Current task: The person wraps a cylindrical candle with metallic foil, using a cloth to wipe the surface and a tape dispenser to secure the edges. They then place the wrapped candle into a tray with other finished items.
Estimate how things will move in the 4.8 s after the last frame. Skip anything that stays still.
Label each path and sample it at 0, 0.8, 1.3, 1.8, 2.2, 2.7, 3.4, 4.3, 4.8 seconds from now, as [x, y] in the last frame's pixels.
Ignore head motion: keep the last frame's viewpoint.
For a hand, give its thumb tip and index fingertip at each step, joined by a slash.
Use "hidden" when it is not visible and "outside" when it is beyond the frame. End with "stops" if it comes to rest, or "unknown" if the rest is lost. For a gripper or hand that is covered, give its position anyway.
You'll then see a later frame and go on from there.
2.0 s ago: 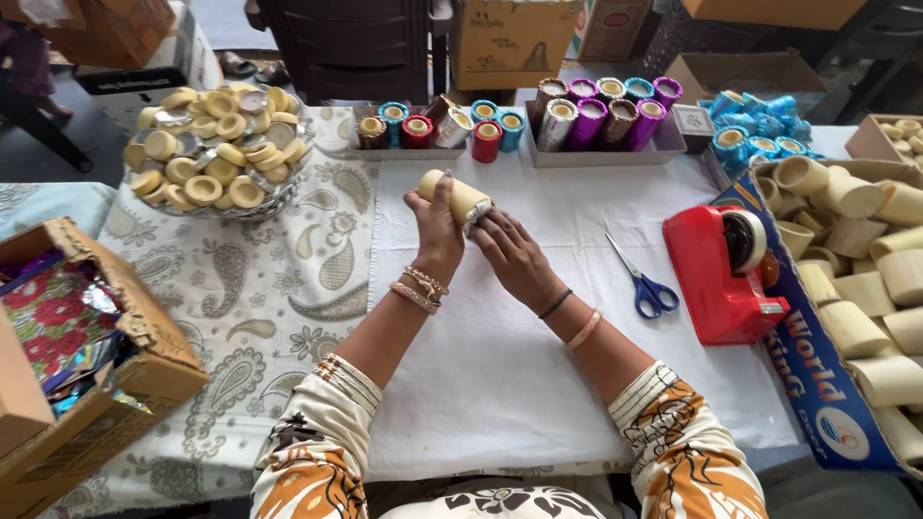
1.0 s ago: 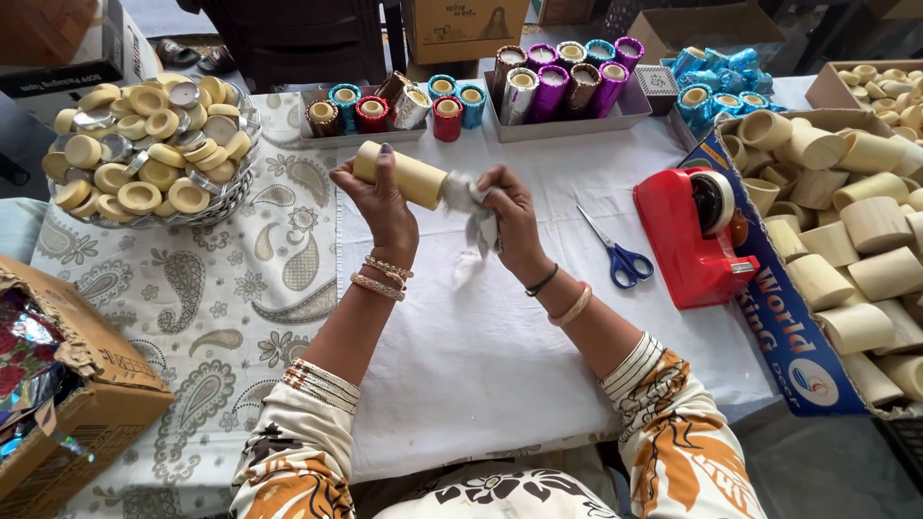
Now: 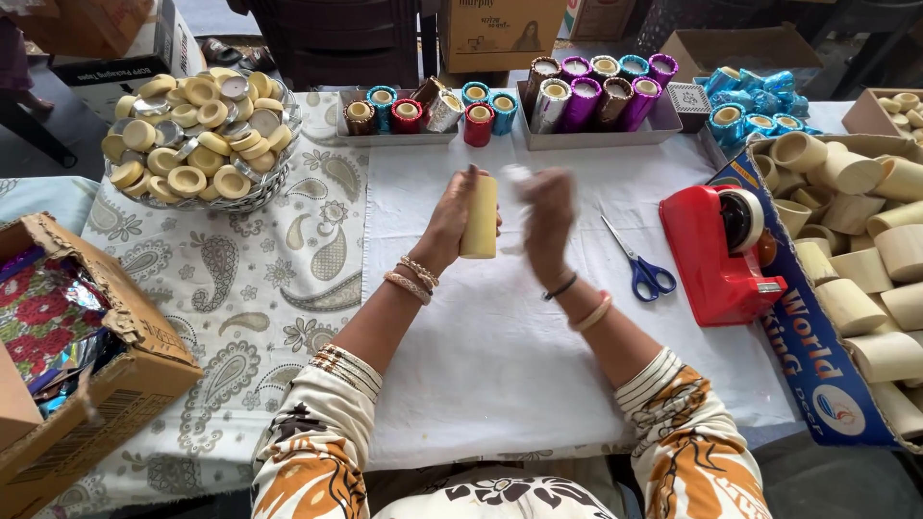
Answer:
cream cylindrical candle tube: [479, 216] [495, 217] [476, 206] [478, 194] [468, 177] stops
white wiping cloth: [519, 179] [483, 264] [490, 192] [490, 191] [546, 181] [534, 198] [570, 185] stops
left hand: [480, 177]/[489, 181] [522, 226]/[490, 181] [488, 216]/[480, 163] [486, 208]/[478, 155] [491, 200]/[464, 147] [467, 207]/[448, 169] outside outside outside
right hand: [540, 187]/[530, 191] [483, 219]/[473, 220] [494, 206]/[493, 190] [495, 199]/[491, 193] [565, 166]/[556, 166] [534, 185]/[545, 186] [552, 174]/[545, 169] [27, 448]/outside [67, 453]/outside

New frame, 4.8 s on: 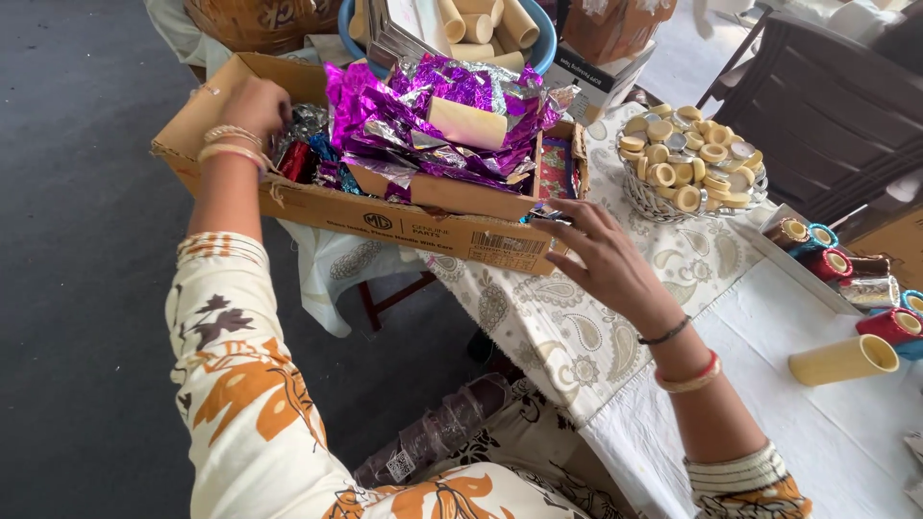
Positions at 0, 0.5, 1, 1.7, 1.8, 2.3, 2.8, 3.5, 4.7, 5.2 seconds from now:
copper and silver foil sheet: [304, 121] [285, 85] [477, 194] [807, 382] [812, 394] [815, 441] [815, 431] [792, 442] [787, 419] [846, 376]
left hand: [275, 114]/[287, 112] [230, 44]/[253, 53] unknown
right hand: [544, 258]/[531, 219] [602, 280]/[593, 247] [767, 291]/[746, 272] outside [902, 431]/[916, 404] [893, 453]/[911, 433] [813, 466]/[845, 451] [856, 438]/[889, 437] [808, 436]/[834, 412] [824, 402]/[859, 379]

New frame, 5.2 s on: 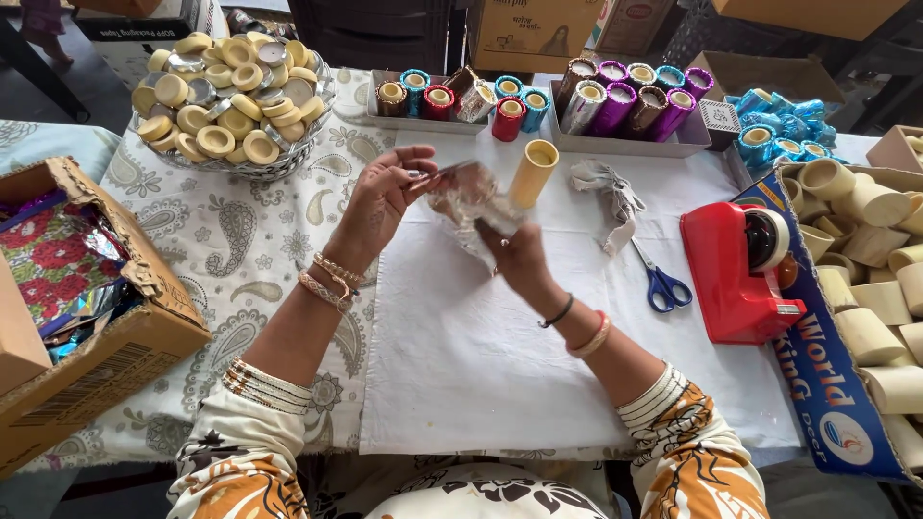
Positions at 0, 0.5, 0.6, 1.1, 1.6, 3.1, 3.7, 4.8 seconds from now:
copper and silver foil sheet: [469, 206] [481, 255] [479, 253] [470, 261] [475, 277] [477, 262] [473, 268] [447, 244]
left hand: [409, 175]/[425, 150] [441, 208]/[439, 179] [437, 209]/[437, 185] [429, 210]/[429, 205] [423, 227]/[431, 226] [431, 205]/[423, 197] [431, 211]/[424, 193] [494, 269]/[478, 218]
right hand: [478, 234]/[479, 199] [506, 210]/[503, 195] [508, 208]/[504, 201] [506, 218]/[515, 219] [518, 230]/[511, 220] [512, 237]/[521, 214] [516, 218]/[528, 212] [496, 217]/[492, 198]

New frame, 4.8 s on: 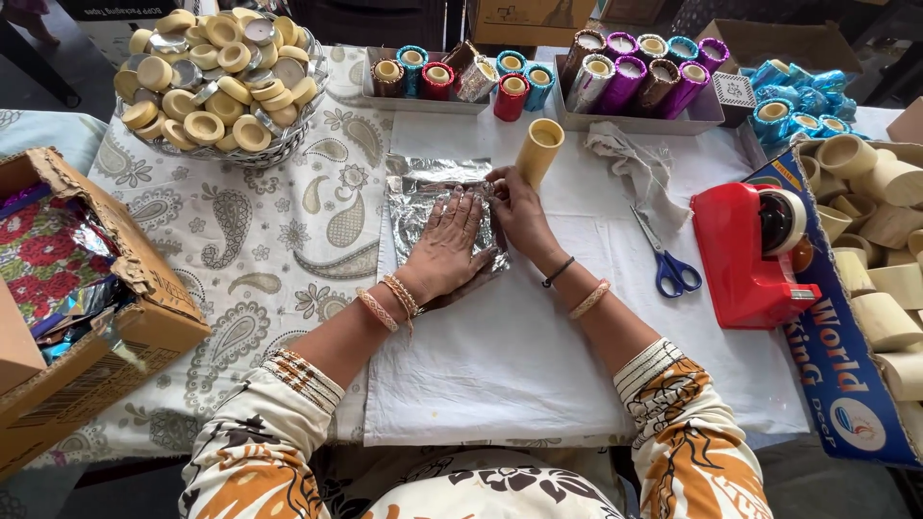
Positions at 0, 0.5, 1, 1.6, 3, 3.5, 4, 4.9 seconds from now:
cream cylindrical candle tube: [538, 151] [538, 151] [538, 151] [538, 151] [538, 151] [538, 151] [538, 151] [579, 137]
copper and silver foil sheet: [444, 226] [453, 226] [456, 232] [450, 236] [471, 241] [451, 250] [469, 248] [503, 192]
left hand: [493, 251]/[476, 199] [497, 259]/[480, 197] [456, 205]/[450, 179] [416, 184]/[407, 132] [437, 214]/[441, 206] [436, 224]/[435, 209] [439, 220]/[460, 215] [496, 240]/[458, 190]
right hand: [494, 197]/[490, 178] [490, 200]/[495, 179] [493, 211]/[479, 198] [471, 176]/[460, 139] [484, 250]/[474, 226] [488, 255]/[489, 246] [510, 212]/[520, 204] [560, 135]/[589, 112]

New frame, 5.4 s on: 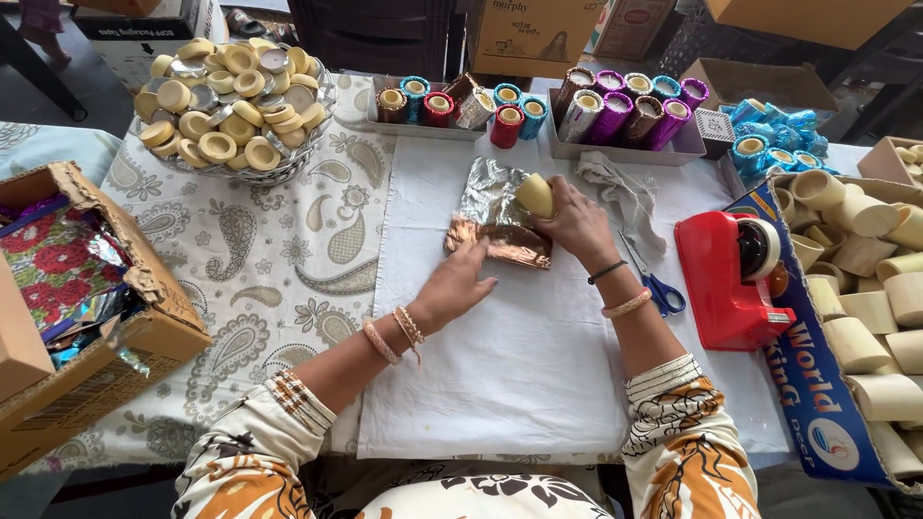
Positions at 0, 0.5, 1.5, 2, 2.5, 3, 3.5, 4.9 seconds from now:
cream cylindrical candle tube: [537, 196] [540, 184] [502, 227] [505, 214] [505, 212] [504, 222] [519, 218] [511, 239]
copper and silver foil sheet: [502, 215] [504, 221] [507, 199] [508, 198] [509, 200] [506, 201] [496, 237] [505, 214]
left hand: [499, 280]/[478, 233] [492, 283]/[497, 255] [487, 248]/[481, 240] [488, 212]/[481, 206] [474, 192]/[469, 190] [467, 224]/[462, 218] [457, 249]/[458, 228] [461, 231]/[453, 215]
right hand: [527, 214]/[550, 185] [529, 212]/[547, 178] [500, 249]/[493, 209] [517, 228]/[507, 208] [523, 220]/[517, 208] [525, 214]/[514, 212] [525, 234]/[520, 213] [516, 252]/[512, 223]

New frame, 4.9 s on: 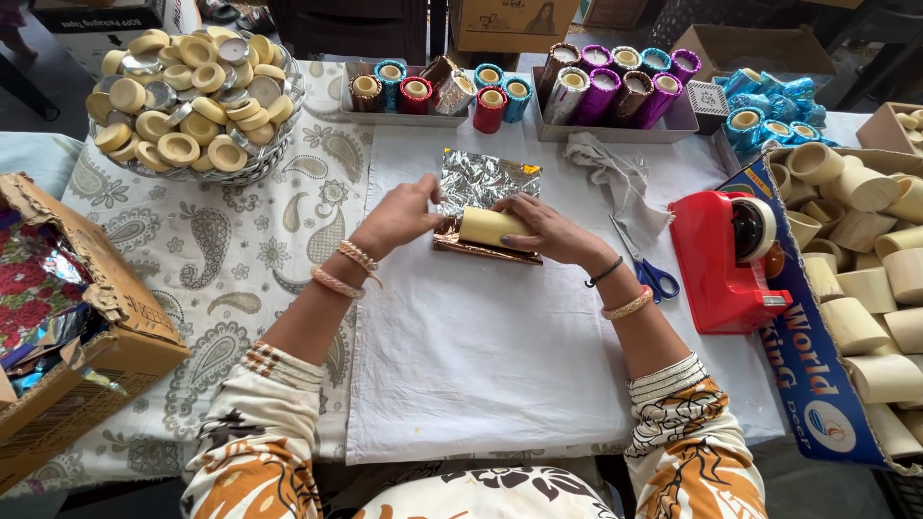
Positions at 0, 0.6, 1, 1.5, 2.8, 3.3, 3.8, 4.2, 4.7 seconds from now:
left hand: [443, 220]/[434, 204] [427, 252]/[424, 250] [461, 276]/[463, 256] [451, 267]/[459, 261] [456, 223]/[442, 213] [468, 242]/[462, 233] [462, 228]/[471, 217] [466, 216]/[470, 207] [467, 219]/[499, 224]
right hand: [500, 241]/[495, 210] [498, 242]/[497, 205] [497, 242]/[495, 208] [498, 239]/[490, 207] [494, 230]/[495, 213] [494, 227]/[494, 212] [498, 227]/[496, 205] [519, 226]/[510, 204] [519, 172]/[517, 155]

